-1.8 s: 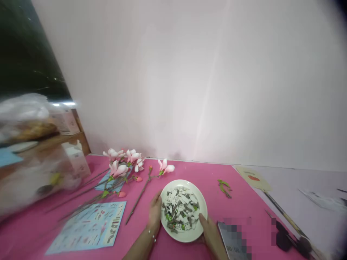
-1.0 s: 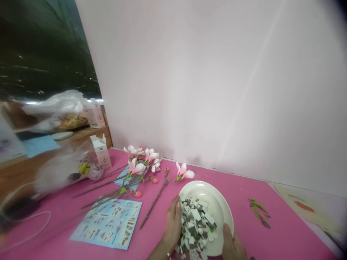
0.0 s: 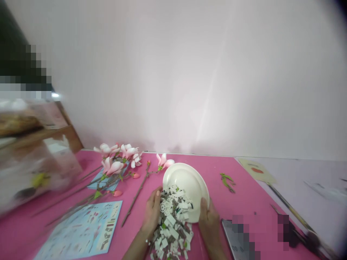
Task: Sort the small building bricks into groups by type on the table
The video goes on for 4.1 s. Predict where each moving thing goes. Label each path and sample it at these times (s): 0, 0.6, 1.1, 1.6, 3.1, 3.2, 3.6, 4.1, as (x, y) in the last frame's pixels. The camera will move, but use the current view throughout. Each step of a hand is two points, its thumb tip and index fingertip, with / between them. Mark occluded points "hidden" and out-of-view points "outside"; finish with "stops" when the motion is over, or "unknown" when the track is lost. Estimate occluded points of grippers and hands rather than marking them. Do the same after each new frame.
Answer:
white plate: (187, 192) (184, 193) (197, 190) (209, 185) (210, 163) stops
pile of small building bricks: (173, 222) (181, 224) (179, 212) stops
left hand: (158, 190)/(162, 187) (160, 192)/(162, 189) (157, 190)/(160, 188) (160, 192)/(163, 190) (162, 197)/(164, 194) stops
right hand: (202, 197)/(196, 196) (202, 206)/(201, 193) (215, 204)/(214, 198) (226, 198)/(225, 194) (216, 165)/(217, 164) unknown

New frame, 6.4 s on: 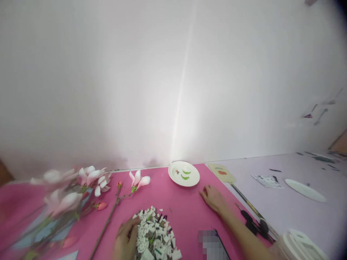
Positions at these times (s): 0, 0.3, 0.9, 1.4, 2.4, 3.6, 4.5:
right hand: (201, 191)/(205, 195) (198, 194)/(200, 196) (187, 170)/(190, 169) (197, 170)/(198, 170) (198, 200)/(201, 199) (203, 199)/(206, 202) (193, 180)/(193, 181)

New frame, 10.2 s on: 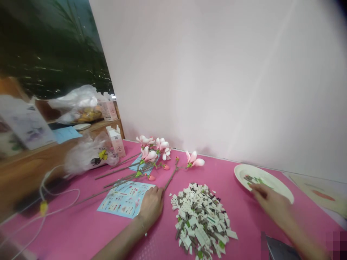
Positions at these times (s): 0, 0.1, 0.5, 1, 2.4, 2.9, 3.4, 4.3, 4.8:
left hand: (160, 195)/(164, 192) (158, 195)/(163, 192) (162, 187)/(165, 185) (195, 230)/(197, 211) (188, 232)/(192, 237) (187, 240)/(192, 241) (187, 234)/(190, 235) (189, 230)/(190, 227) (189, 230)/(192, 229)

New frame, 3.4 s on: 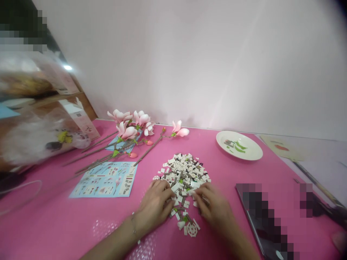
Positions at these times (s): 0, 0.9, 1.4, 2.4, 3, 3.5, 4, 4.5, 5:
flat white brick: hidden hidden hidden (180, 199) (182, 206) (178, 202) (173, 202) (180, 204) (194, 199)
left hand: (172, 198)/(174, 199) (174, 195)/(175, 192) (174, 195)/(176, 194) (174, 200)/(176, 200) (177, 206)/(180, 206) (183, 204)/(182, 199) (180, 201)/(180, 193) (183, 207)/(181, 201) (180, 200)/(179, 189)
right hand: (197, 193)/(195, 195) (191, 197)/(200, 202) (191, 198)/(198, 201) (198, 195)/(199, 200) (188, 202)/(188, 208) (190, 204)/(185, 196) (186, 207)/(180, 193) (185, 209)/(177, 205) (198, 200)/(189, 190)

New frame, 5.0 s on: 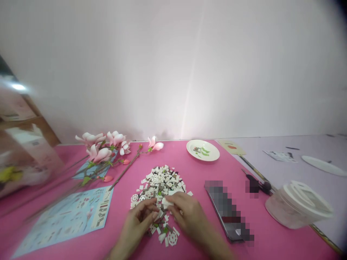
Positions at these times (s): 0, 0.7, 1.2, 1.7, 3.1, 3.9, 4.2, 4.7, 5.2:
flat white brick: (166, 202) (191, 185) stops
small white brick: hidden hidden hidden hidden hidden (156, 211) (164, 244) hidden hidden
left hand: (158, 210)/(157, 200) (166, 244)/(178, 231) (159, 234)/(169, 225) (152, 222)/(162, 217) (147, 218)/(163, 211) (155, 204)/(154, 203) (136, 190)/(135, 189) (135, 190)/(133, 186) (151, 202)/(151, 195)
right hand: (173, 204)/(166, 198) (195, 186)/(191, 185) (193, 195)/(193, 198) (194, 189)/(193, 188) (185, 203)/(186, 207) (163, 216)/(160, 217) (169, 244)/(163, 246) (159, 203)/(153, 204) (174, 201)/(169, 202)

